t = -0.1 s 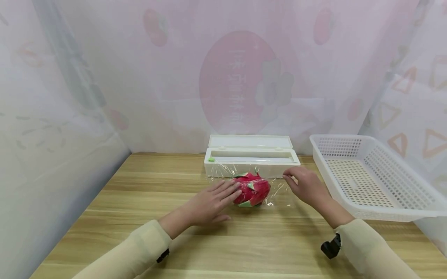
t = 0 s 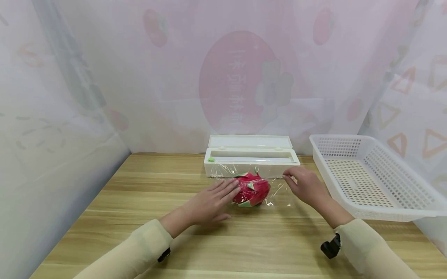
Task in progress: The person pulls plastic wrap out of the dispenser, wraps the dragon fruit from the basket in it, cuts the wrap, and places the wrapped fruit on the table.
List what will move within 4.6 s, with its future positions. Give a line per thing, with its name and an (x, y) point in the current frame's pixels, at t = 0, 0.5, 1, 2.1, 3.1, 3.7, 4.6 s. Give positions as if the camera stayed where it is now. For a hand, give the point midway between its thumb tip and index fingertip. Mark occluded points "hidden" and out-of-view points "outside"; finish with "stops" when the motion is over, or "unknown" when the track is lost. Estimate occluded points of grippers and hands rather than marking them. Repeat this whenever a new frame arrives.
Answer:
left hand: (229, 203) (230, 202) (230, 201) (231, 193) (232, 186) stops
right hand: (278, 177) (280, 170) (262, 194) (252, 191) (247, 184) stops

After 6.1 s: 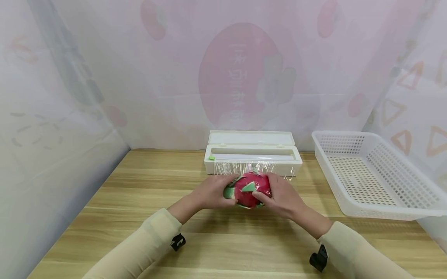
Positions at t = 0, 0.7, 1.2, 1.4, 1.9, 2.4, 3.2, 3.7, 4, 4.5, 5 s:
red dragon fruit with green leaves: (250, 190) (250, 192) (248, 190) (247, 191) (246, 192) (244, 191) (244, 186) (244, 184) (244, 184) (245, 183) (237, 185)
left hand: (233, 189) (233, 190) (231, 190) (231, 190) (231, 189) (229, 188) (226, 179) (226, 178) (226, 175) (224, 174) (213, 164)
right hand: (252, 185) (252, 186) (250, 184) (249, 184) (249, 184) (246, 184) (245, 178) (247, 176) (249, 174) (252, 168) (251, 163)

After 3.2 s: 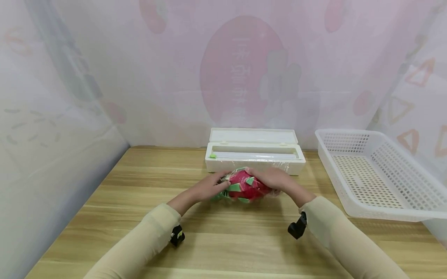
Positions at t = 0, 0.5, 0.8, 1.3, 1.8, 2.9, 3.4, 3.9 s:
left hand: (226, 177) (227, 176) (227, 174) (225, 172) (214, 162) (210, 153) stops
right hand: (246, 176) (248, 175) (251, 172) (253, 167) (253, 161) (210, 150) (207, 154) (207, 157)

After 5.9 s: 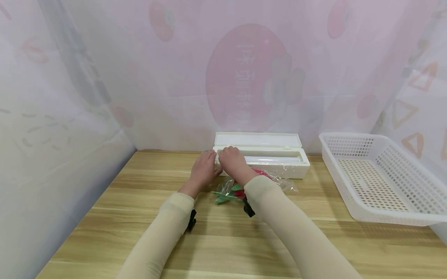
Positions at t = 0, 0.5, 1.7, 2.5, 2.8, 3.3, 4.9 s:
right hand: (219, 160) (225, 160) (232, 161) (241, 161) (251, 162) (258, 162) (284, 161)

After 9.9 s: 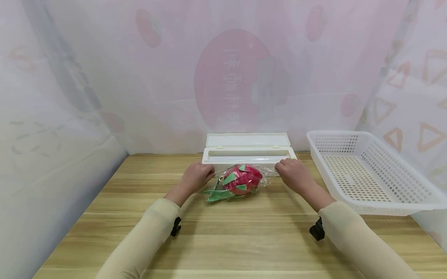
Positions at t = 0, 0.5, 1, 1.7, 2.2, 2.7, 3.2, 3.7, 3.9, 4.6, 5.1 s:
left hand: (208, 174) (209, 177) (208, 173) (215, 176) (214, 179) (215, 179) (213, 180) (212, 182) stops
right hand: (271, 168) (271, 171) (274, 170) (255, 179) (252, 178) (253, 178) (256, 182) (252, 182) (252, 181) (255, 187) (251, 185)

